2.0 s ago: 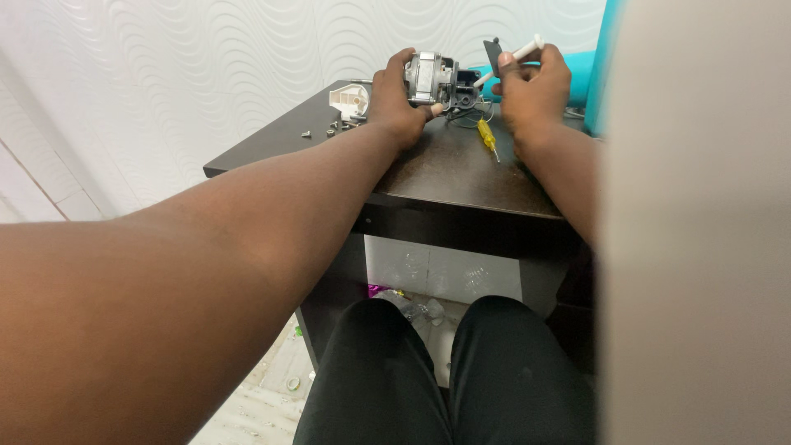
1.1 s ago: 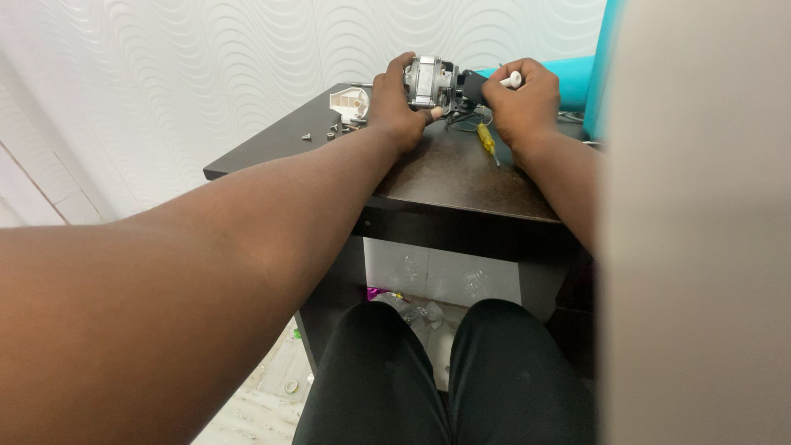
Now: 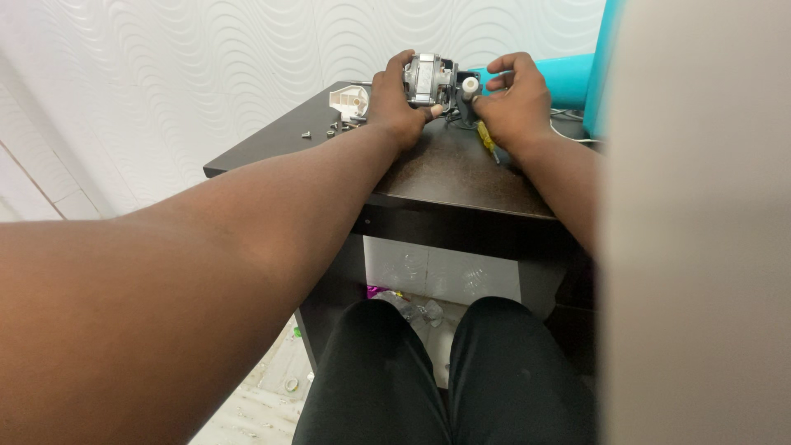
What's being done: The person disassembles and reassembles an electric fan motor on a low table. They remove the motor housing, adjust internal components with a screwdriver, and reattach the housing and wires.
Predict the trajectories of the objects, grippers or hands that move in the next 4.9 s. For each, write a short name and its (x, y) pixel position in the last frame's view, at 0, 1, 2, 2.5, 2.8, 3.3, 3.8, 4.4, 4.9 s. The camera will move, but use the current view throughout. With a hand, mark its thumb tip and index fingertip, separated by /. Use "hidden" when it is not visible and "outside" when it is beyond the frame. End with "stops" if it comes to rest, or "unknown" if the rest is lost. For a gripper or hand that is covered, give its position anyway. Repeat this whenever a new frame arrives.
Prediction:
black gearbox cover with white knob: (468, 95) (470, 83) (473, 90) (473, 88) (472, 88) (487, 79) (488, 83) (476, 95) (463, 91)
right hand: (476, 102)/(494, 70) (490, 97)/(496, 84) (492, 86)/(485, 72) (497, 86)/(488, 72) (493, 79)/(483, 68) (498, 80)/(492, 60) (500, 55)/(488, 76) (494, 74)/(481, 88) (459, 75)/(473, 93)

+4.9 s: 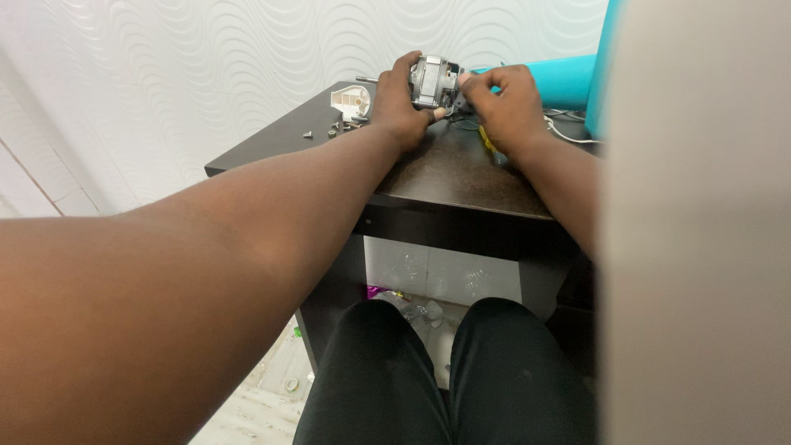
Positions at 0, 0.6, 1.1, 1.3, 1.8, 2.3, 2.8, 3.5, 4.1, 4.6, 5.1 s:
silver fan motor: (434, 82) (435, 80) (434, 81) (434, 81) (433, 93) (432, 95) (426, 96) stops
left hand: (440, 117)/(416, 52) (441, 115)/(417, 51) (441, 115)/(415, 52) (440, 116)/(415, 52) (440, 126)/(415, 56) (437, 130)/(410, 59) (365, 93)/(360, 78) (350, 139)/(341, 142) (353, 138)/(340, 146) (351, 137)/(336, 148) (349, 138)/(329, 144)
right hand: (461, 75)/(474, 93) (473, 107)/(476, 74) (469, 111)/(487, 69) (465, 112)/(483, 71) (463, 122)/(475, 77) (463, 120)/(470, 77) (463, 121)/(470, 77) (464, 120)/(471, 80) (463, 123)/(475, 77) (454, 116)/(467, 79) (453, 122)/(469, 76)

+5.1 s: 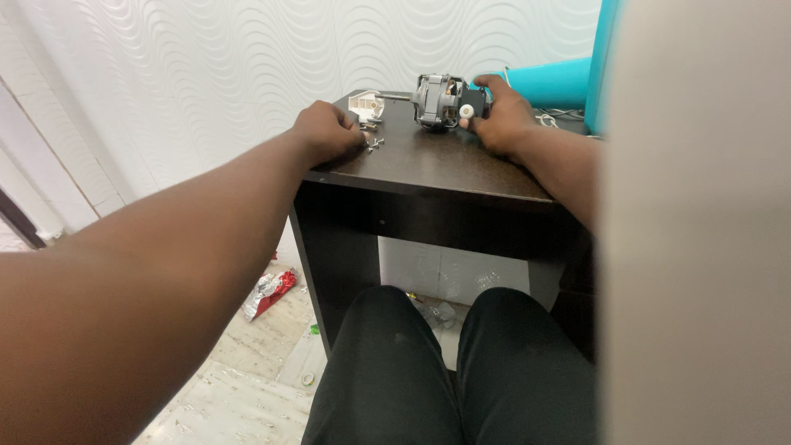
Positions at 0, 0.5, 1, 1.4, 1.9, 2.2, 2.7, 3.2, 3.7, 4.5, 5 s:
silver fan motor: (436, 101) (435, 100) (435, 101) (437, 99) (450, 80) (458, 66) (451, 71) stops
black gearbox cover with white knob: (471, 106) (469, 108) (469, 106) (468, 102) (489, 82) (493, 77) (487, 84) (483, 85) stops
small metal screw: hidden hidden (372, 133) (366, 117) (393, 97) (467, 89) (469, 98) (470, 100) (469, 99) (469, 102) hidden
left hand: (366, 140)/(348, 146) (358, 131)/(348, 136) (375, 137)/(366, 134) (365, 119)/(358, 121) (395, 99)/(393, 96) (468, 89)/(463, 89) (464, 101)/(460, 98) (467, 104)/(462, 103) (467, 104)/(461, 104) (468, 104)/(467, 96) (464, 102)/(465, 98)
right hand: (463, 125)/(478, 83) (461, 127)/(475, 89) (459, 121)/(469, 82) (459, 123)/(474, 92) (470, 96)/(483, 87) (474, 86)/(485, 86) (471, 96)/(482, 89) stops

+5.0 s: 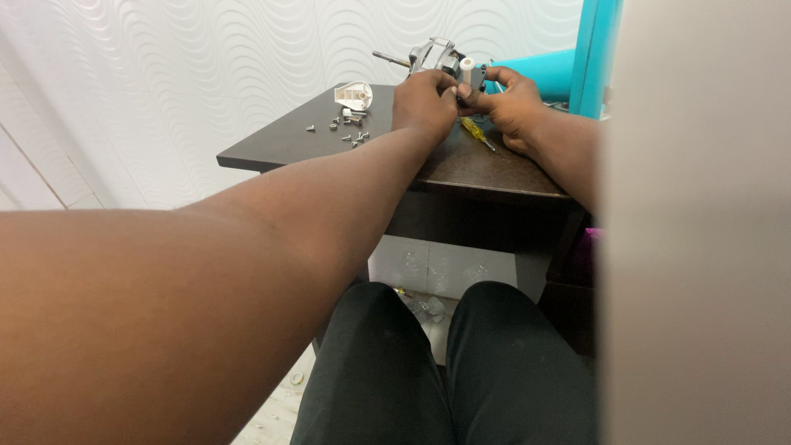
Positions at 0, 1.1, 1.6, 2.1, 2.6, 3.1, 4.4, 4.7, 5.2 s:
silver fan motor: (434, 61) (441, 66) (431, 73) (432, 76) (432, 76) (433, 78) (436, 83) stops
black gearbox cover with white knob: (470, 78) (476, 71) (470, 76) (472, 82) (472, 84) (471, 89) (466, 96) stops
yellow screwdriver: (476, 132) (476, 132) (476, 132) (476, 132) (476, 132) (492, 116) (489, 90) (491, 89) (490, 83)
left hand: (452, 91)/(453, 87) (420, 60)/(393, 92) (428, 63)/(422, 82) (434, 69)/(426, 88) (437, 70)/(424, 92) (436, 70)/(420, 89) (438, 75)/(428, 89) stops
right hand: (460, 89)/(475, 75) (464, 86)/(478, 73) (458, 91)/(466, 68) (453, 99)/(462, 76) (467, 99)/(473, 80) (509, 123)/(504, 105) (472, 95)/(491, 84) (474, 92)/(491, 84) (475, 91)/(494, 52)

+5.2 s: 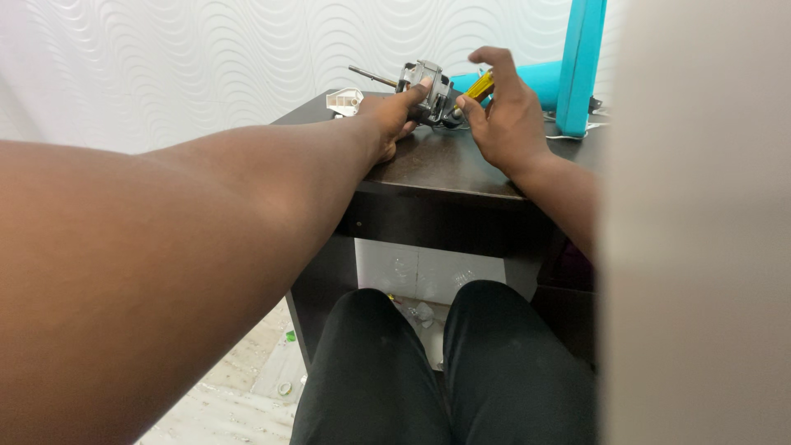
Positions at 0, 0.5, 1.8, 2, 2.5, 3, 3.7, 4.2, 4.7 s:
yellow screwdriver: (476, 90) (472, 94) (482, 104) (482, 104) (483, 101) (478, 98) (481, 106) (480, 104) (474, 104)
right hand: (462, 98)/(479, 61) (455, 96)/(477, 98) (468, 103)/(484, 101) (465, 104)/(482, 100) (469, 104)/(486, 100) (461, 93)/(475, 90) (460, 86)/(492, 125) (463, 104)/(476, 99) (459, 112)/(467, 105)

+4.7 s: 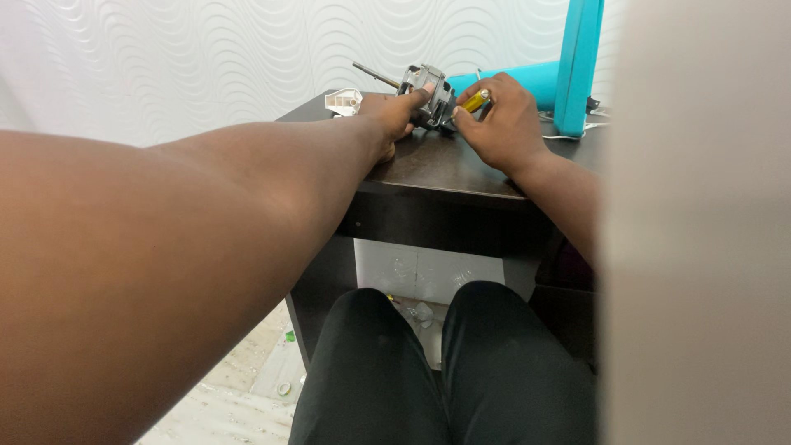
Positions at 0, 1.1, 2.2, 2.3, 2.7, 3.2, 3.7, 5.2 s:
right hand: (457, 113)/(466, 106) (467, 107)/(484, 107) (455, 113)/(470, 102) (455, 113)/(473, 95) (466, 98)/(473, 102) (462, 93)/(487, 127) (466, 109)/(478, 109) (458, 99)/(481, 117)

